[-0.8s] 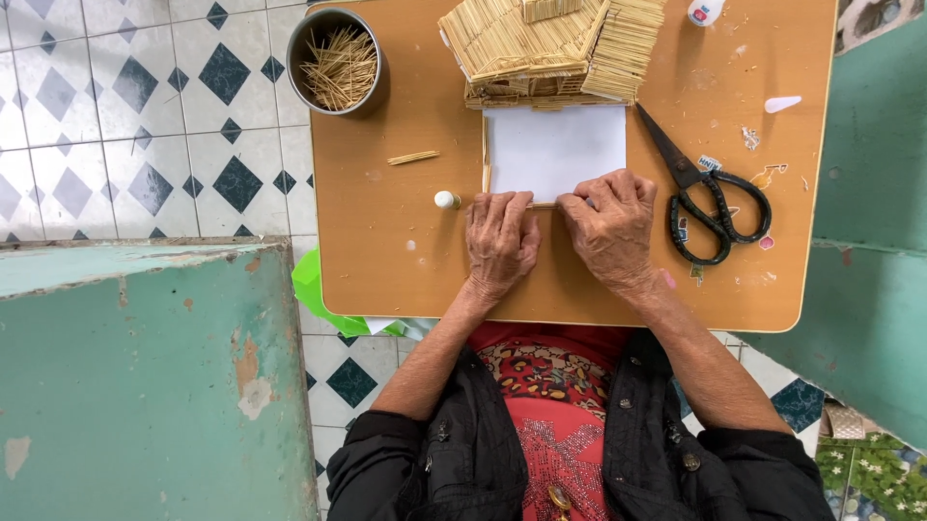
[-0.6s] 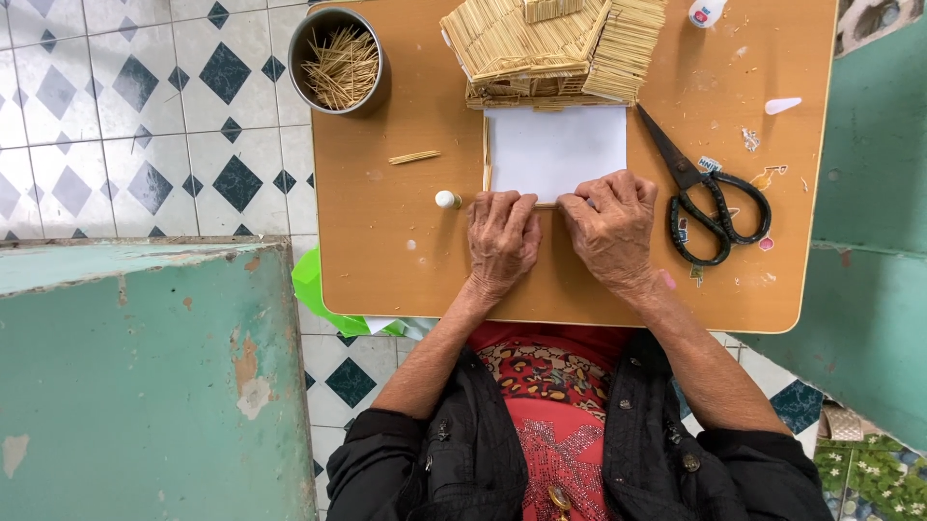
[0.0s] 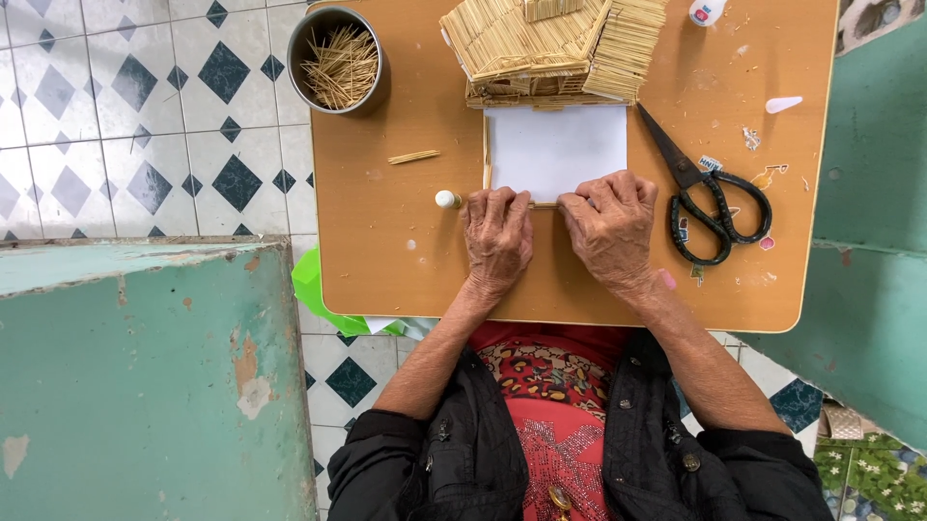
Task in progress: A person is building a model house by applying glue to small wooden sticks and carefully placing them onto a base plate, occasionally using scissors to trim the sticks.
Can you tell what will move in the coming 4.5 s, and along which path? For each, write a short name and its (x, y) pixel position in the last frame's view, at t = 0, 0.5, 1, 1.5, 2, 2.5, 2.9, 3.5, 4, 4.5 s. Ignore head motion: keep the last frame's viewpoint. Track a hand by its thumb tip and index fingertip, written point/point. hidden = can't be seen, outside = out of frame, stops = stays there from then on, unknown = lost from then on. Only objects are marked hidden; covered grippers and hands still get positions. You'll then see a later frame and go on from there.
thin wooden stick: (546, 205) (545, 206) (545, 205) (544, 204) (546, 206) (545, 205) (534, 205) (527, 205) (526, 207) (514, 210)
left hand: (521, 206)/(525, 196) (519, 205)/(526, 202) (518, 204)/(525, 205) (522, 205)/(525, 203) (522, 205)/(524, 207) (522, 205)/(523, 208) (520, 205)/(525, 207) (515, 205)/(522, 193) (509, 209)/(519, 188) (498, 268)/(513, 261)
right hand: (560, 195)/(567, 205) (559, 196)/(566, 207) (562, 199)/(565, 206) (564, 196)/(564, 204) (564, 198)/(566, 204) (565, 198)/(565, 203) (541, 201)/(541, 205) (531, 197)/(536, 204) (533, 199)/(539, 205) (516, 203)/(524, 196)

